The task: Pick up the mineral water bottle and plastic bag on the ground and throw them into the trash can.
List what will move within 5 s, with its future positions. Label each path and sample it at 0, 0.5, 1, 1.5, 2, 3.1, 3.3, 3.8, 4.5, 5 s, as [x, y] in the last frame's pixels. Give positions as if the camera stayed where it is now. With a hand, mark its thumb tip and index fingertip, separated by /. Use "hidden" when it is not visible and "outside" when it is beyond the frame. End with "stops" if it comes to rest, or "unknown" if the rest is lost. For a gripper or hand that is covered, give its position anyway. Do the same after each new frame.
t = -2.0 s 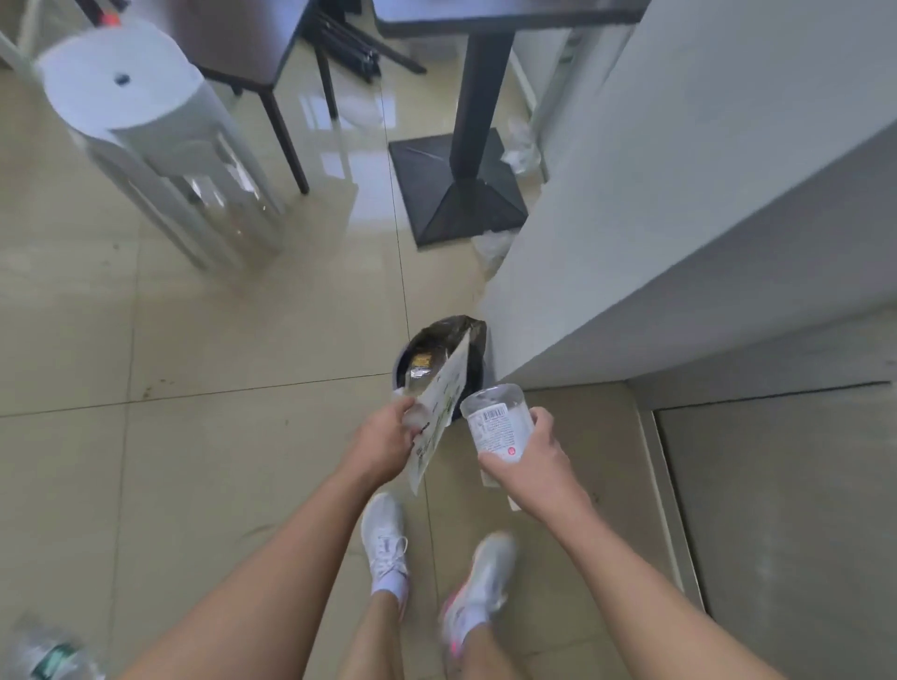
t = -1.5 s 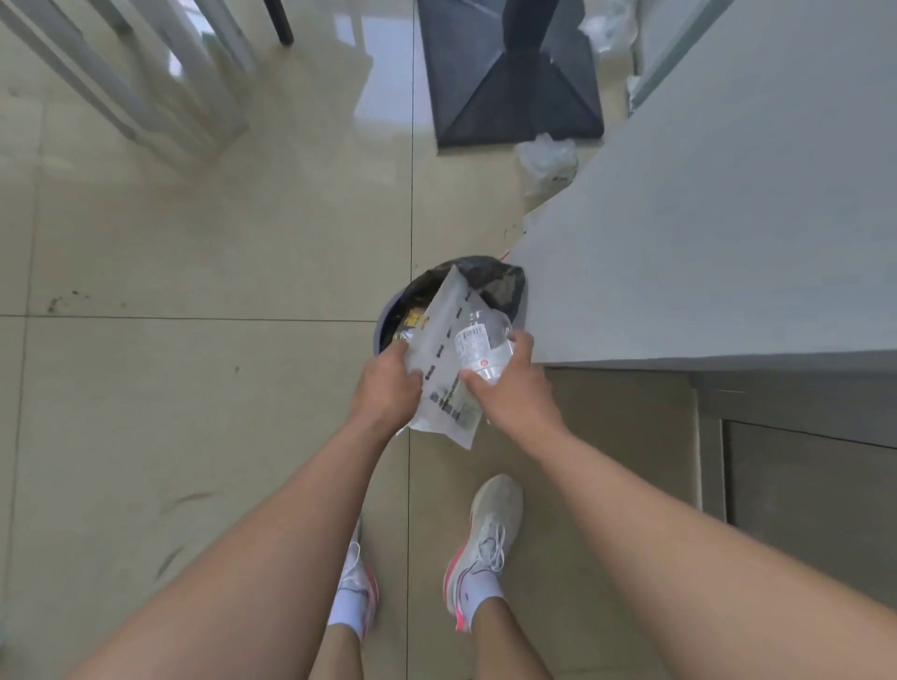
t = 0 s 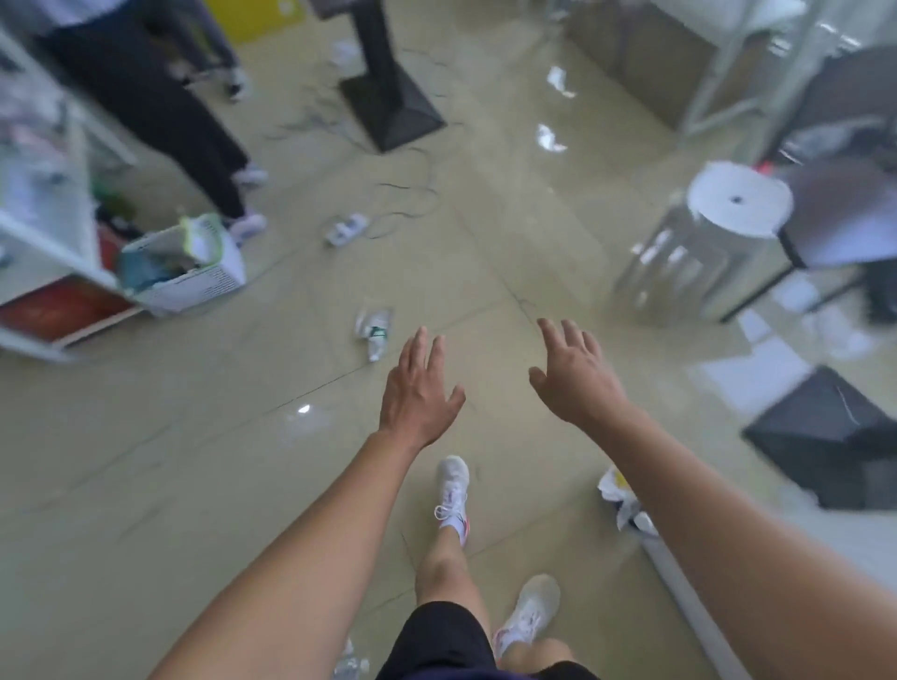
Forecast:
water bottle with green label: [377, 332] [377, 332] [377, 332] [377, 332] [377, 332] [389, 205] [399, 181] [408, 394] [592, 514] [680, 509]
clear plastic bag: [367, 322] [367, 322] [367, 322] [367, 322] [367, 322] [345, 201] [362, 176] [446, 305] [651, 471] [681, 482]
left hand: [459, 383]/[435, 335] [277, 368]/[241, 337] [260, 281]/[244, 261] [314, 261]/[303, 256] [361, 318]/[355, 309] [336, 189]/[345, 193] [349, 165]/[360, 172] [423, 290]/[431, 304] [614, 437]/[629, 450] [669, 466]/[676, 471]
right hand: [537, 366]/[549, 317] [341, 351]/[336, 309] [323, 270]/[330, 240] [356, 259]/[363, 243] [373, 320]/[387, 307] [375, 206]/[396, 210] [382, 180]/[404, 188] [401, 387]/[417, 421] [574, 501]/[585, 540] [664, 503]/[666, 524]

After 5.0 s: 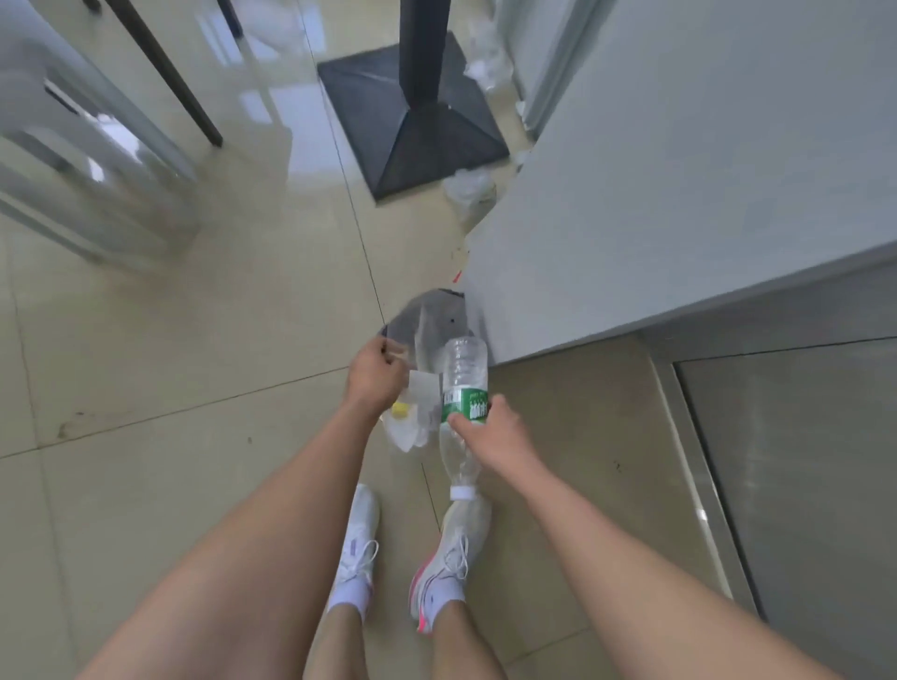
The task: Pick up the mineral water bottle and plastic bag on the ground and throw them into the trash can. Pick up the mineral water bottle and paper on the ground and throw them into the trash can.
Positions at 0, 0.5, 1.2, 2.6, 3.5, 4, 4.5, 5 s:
water bottle with green label: [464, 407] [433, 351] [435, 360] stops
clear plastic bag: [421, 362] [406, 380] [407, 352] stops
left hand: [393, 367]/[403, 356] [391, 341]/[397, 327] outside/[720, 547] outside outside outside outside outside
right hand: [449, 414]/[478, 415] [422, 351]/[438, 326] outside/[805, 599] outside outside outside outside unknown

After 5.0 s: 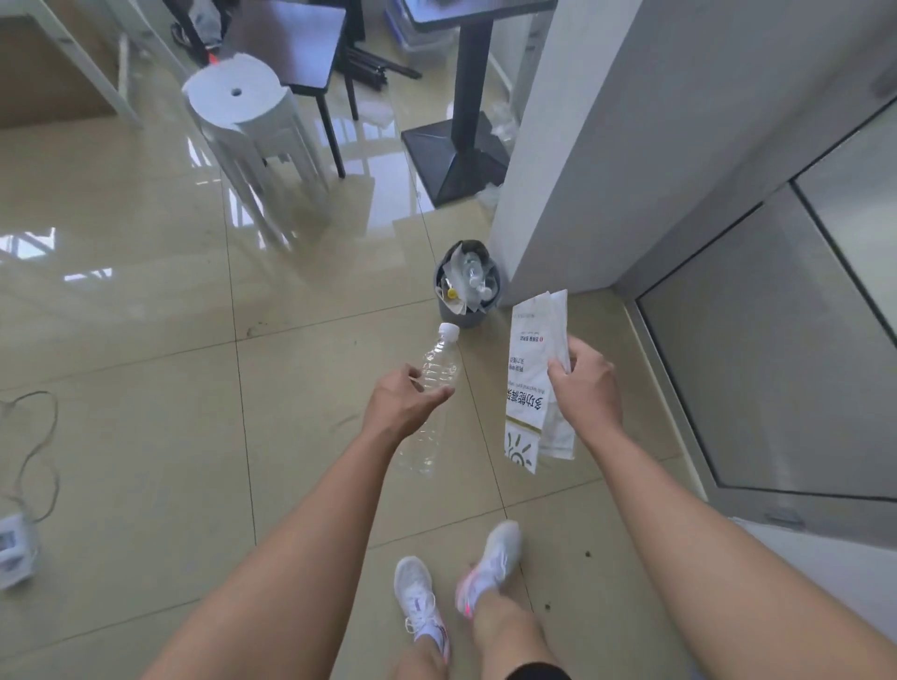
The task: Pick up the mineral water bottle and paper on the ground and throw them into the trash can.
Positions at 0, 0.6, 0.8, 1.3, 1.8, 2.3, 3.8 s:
clear unlabeled bottle: [432, 397] [453, 259] [460, 255] [457, 256] [452, 247] stops
white paper package with sun logo: [538, 379] [509, 266] [491, 261] [491, 267] [498, 256] [482, 257] [485, 252]
left hand: [452, 385]/[420, 376] [463, 243]/[440, 250] [467, 242]/[451, 237] [461, 251]/[452, 245] [457, 242]/[444, 240] [449, 236]/[447, 245] [456, 230]/[452, 233]
right hand: [557, 363]/[550, 356] [519, 249]/[514, 241] [506, 248]/[505, 233] [496, 251]/[494, 247] [503, 241]/[504, 222] [480, 251]/[484, 238] [496, 246]/[499, 237]

